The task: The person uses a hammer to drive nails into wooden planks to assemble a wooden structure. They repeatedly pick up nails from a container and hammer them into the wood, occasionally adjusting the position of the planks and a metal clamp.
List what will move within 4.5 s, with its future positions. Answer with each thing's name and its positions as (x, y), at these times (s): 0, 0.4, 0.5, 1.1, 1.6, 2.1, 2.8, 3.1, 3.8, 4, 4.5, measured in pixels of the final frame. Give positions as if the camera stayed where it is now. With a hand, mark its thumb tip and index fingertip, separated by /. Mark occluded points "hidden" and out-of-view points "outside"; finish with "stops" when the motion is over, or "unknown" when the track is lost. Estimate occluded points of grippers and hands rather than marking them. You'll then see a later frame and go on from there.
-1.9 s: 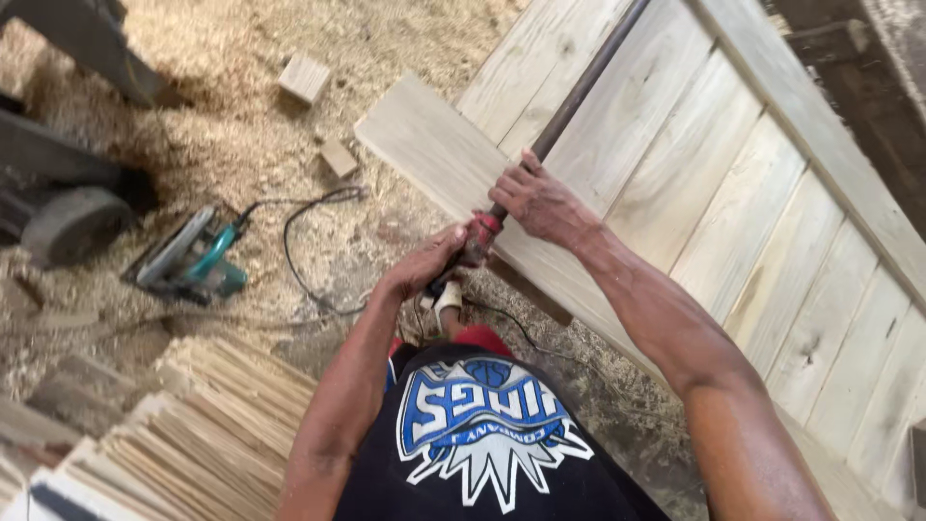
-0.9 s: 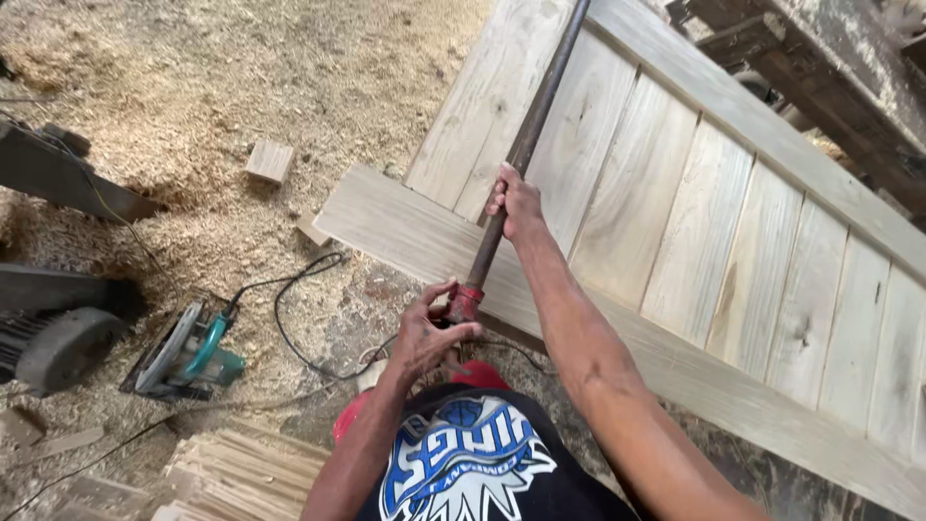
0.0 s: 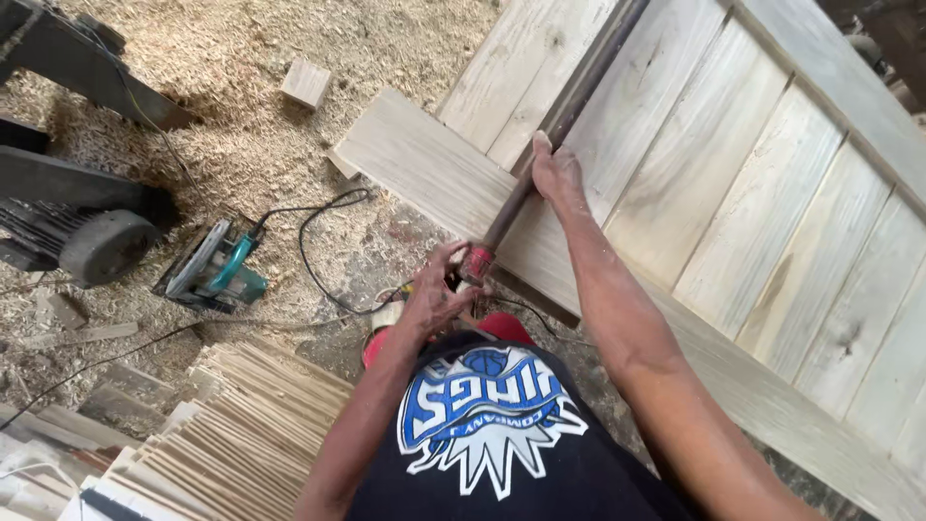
pipe clamp with red jaws: (550, 140) (545, 148) (545, 151) (535, 159) (532, 150) (528, 169) (545, 154) (556, 175) hidden hidden hidden
yellow and black screwdriver: hidden hidden hidden (429, 308) (432, 304) (440, 305) (410, 289) (418, 302) hidden hidden hidden
left hand: (487, 293)/(461, 235) (476, 301)/(454, 247) (476, 299)/(454, 246) (405, 271)/(416, 281) (495, 348)/(510, 341) (376, 277)/(389, 274) (481, 351)/(484, 351) (342, 251)/(397, 251) (513, 317)/(501, 308) (590, 327)/(580, 317) (753, 399)/(744, 387)
right hand: (539, 133)/(540, 156) (504, 192)/(529, 197) (499, 194)/(525, 201) (507, 191)/(520, 204) (507, 187)/(517, 202) (507, 192)/(519, 204) (503, 187)/(520, 206) (520, 224)/(525, 230) (779, 411)/(769, 416) (900, 460)/(885, 463) outside

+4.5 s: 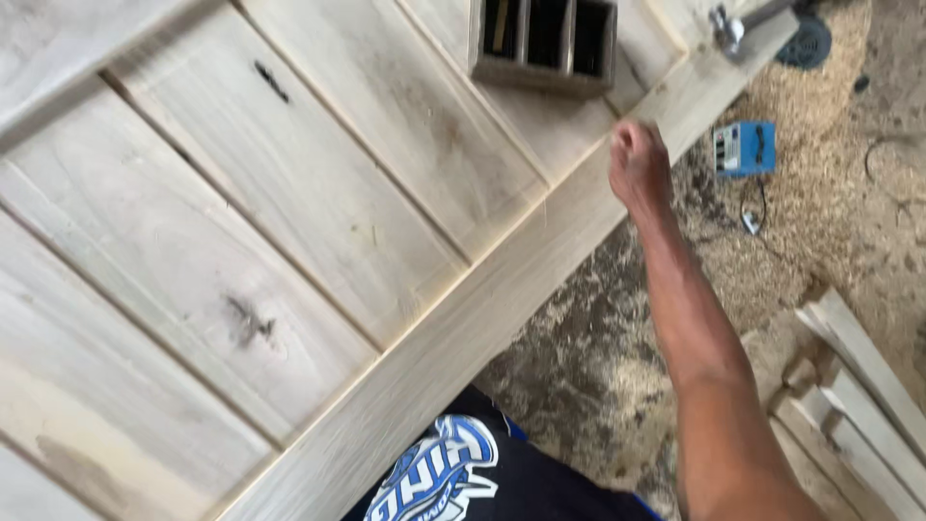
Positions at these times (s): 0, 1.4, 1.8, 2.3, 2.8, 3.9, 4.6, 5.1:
claw hammer: (745, 23) hidden (365, 422) outside stops
wooden nail box with three compartments: (544, 41) (273, 335) outside outside outside outside stops
left hand: (300, 473)/(295, 457) (253, 451)/(204, 481) outside outside outside outside outside outside

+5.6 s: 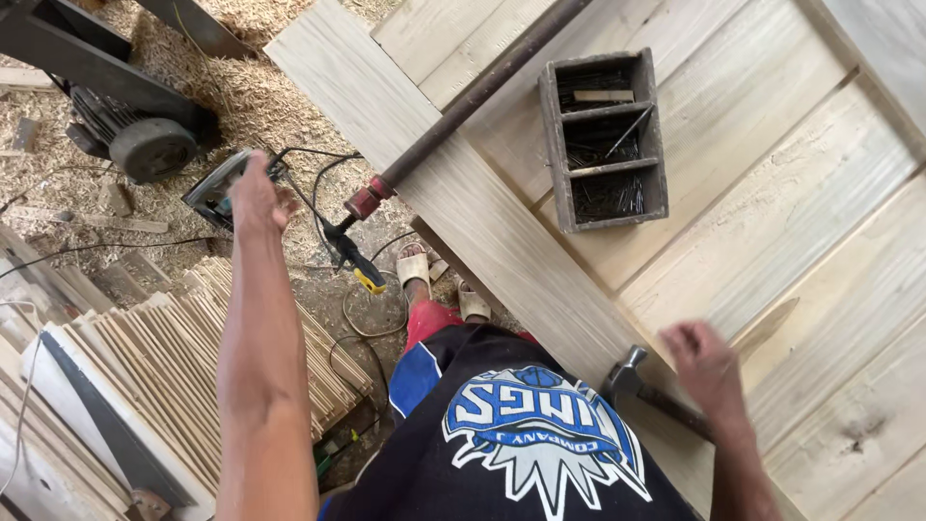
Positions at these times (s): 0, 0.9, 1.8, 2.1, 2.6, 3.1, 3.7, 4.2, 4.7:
yellow and black screwdriver: (344, 246) (333, 222) (331, 240) (342, 232) (346, 234) (364, 209) (367, 210) (361, 242) (335, 235)
claw hammer: (648, 394) (632, 383) (622, 364) (620, 357) (518, 288) (431, 212) (339, 130) (580, 298) (574, 291)
left hand: (250, 156)/(266, 171) (306, 194)/(313, 223) (229, 167)/(264, 145) (319, 159)/(346, 159) (311, 197)/(325, 208) (364, 224)/(376, 233) (365, 216)/(382, 233) (376, 236)/(336, 235) (232, 162)/(277, 157)
right hand: (668, 331)/(676, 331) (626, 400)/(652, 393) (615, 378)/(638, 367) (611, 366)/(633, 356) (502, 306)/(512, 304) (155, 76)/(154, 73) (375, 170)/(399, 164) (567, 340)/(585, 358) (660, 191)/(660, 188)

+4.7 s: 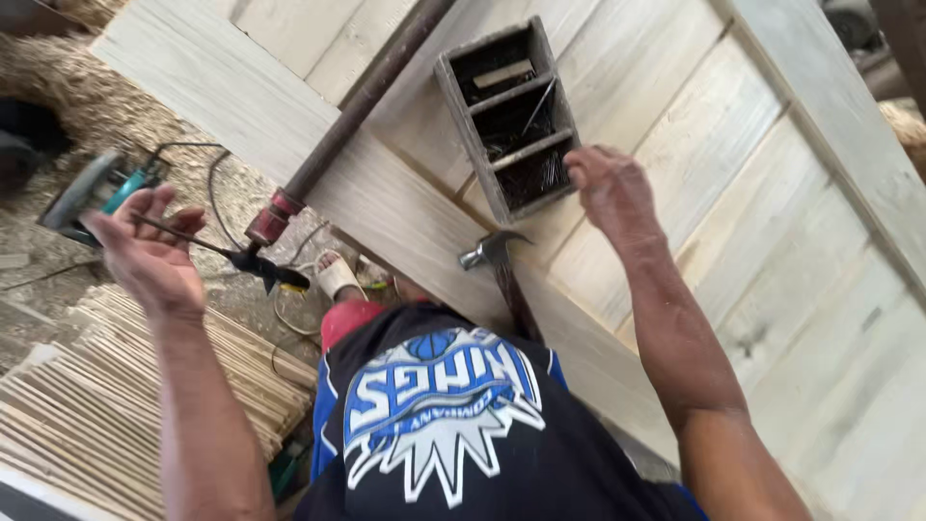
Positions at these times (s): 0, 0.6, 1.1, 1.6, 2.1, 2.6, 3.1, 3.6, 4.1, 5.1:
claw hammer: (506, 282) (506, 282) (506, 282) (506, 282) (496, 260) (475, 284) (410, 164) (465, 135) (573, 98) (379, 146)
handful of nails: hidden hidden (546, 191) (511, 215) (460, 238) hidden hidden hidden hidden (202, 107)
left hand: (85, 220)/(144, 195) (225, 238)/(222, 257) (451, 145)/(504, 158) (500, 218)/(509, 215) (458, 243)/(462, 238) (285, 72)/(290, 69) (292, 75)/(294, 69) (300, 83)/(301, 78) (196, 37)/(199, 33) (209, 105)/(209, 73)
right hand: (570, 169)/(570, 165) (531, 169)/(547, 154) (555, 191)/(556, 181) (522, 220)/(522, 195) (499, 254)/(517, 232) (436, 300)/(445, 306) (332, 180)/(341, 185) (366, 159)/(368, 169) (435, 158)/(417, 143) (286, 182)/(311, 189)

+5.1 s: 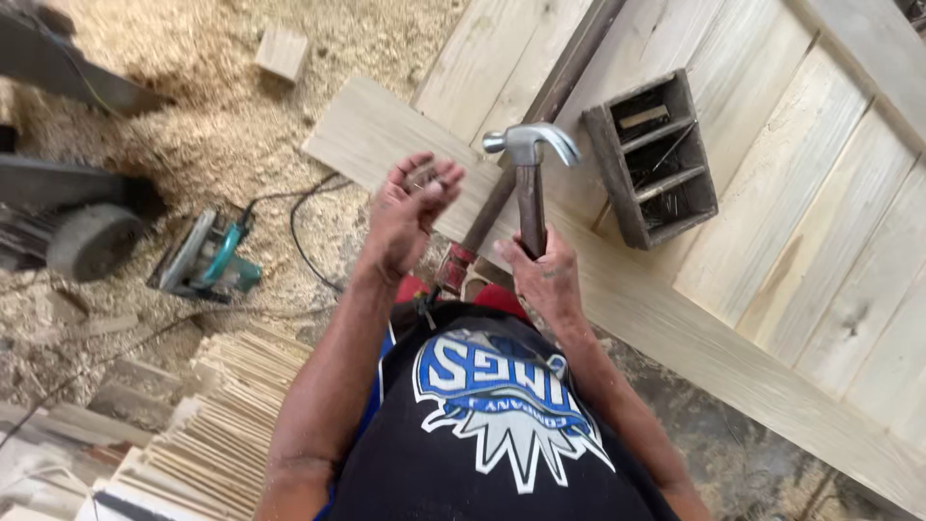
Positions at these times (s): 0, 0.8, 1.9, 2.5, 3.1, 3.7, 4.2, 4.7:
claw hammer: (530, 188) (528, 111) (506, 120) (543, 102) (560, 62) (730, 63) (593, 91) (523, 209)
handful of nails: (425, 179) (479, 178) (471, 174) (428, 110) (422, 114) (379, 195) (339, 165) (406, 128)
left hand: (435, 178)/(428, 150) (445, 155)/(476, 160) (472, 171)/(470, 167) (434, 110)/(436, 110) (433, 112)/(418, 87) (377, 184)/(372, 175) (351, 159)/(347, 151) (419, 132)/(421, 126)
right hand: (501, 236)/(517, 240) (502, 173)/(505, 166) (498, 182)/(497, 176) (556, 168)/(583, 97) (576, 158)/(609, 86) (617, 158)/(660, 92) (554, 180)/(576, 125) (517, 251)/(520, 245)

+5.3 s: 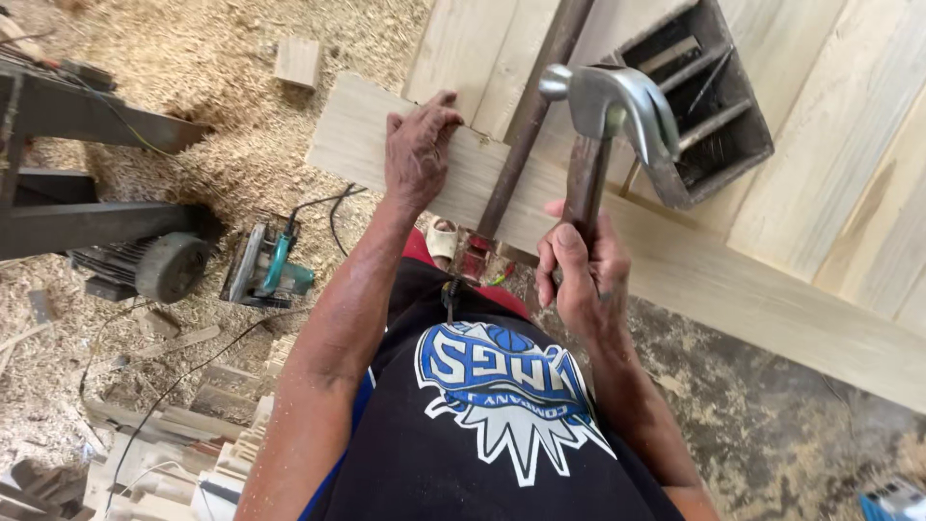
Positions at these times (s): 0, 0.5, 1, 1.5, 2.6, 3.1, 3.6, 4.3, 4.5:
claw hammer: (590, 162) (644, 106) (715, 125) (560, 182) (445, 247) (455, 187) (455, 178) (486, 289) (421, 194)
handful of nails: hidden hidden (335, 132) (341, 93) hidden hidden hidden hidden hidden
left hand: (454, 123)/(457, 121) (443, 123)/(440, 109) (348, 143)/(340, 118) (335, 110)/(342, 105) (458, 146)/(460, 148) (466, 139)/(472, 140) (372, 5)/outside (344, 84)/(364, 91) (381, 75)/(382, 75)
right hand: (564, 226)/(552, 207) (594, 214)/(568, 217) (615, 212)/(589, 185) (456, 244)/(434, 234) (382, 243)/(372, 244) (401, 199)/(380, 208) (413, 196)/(401, 202) (395, 257)/(391, 244) (384, 213)/(386, 224)

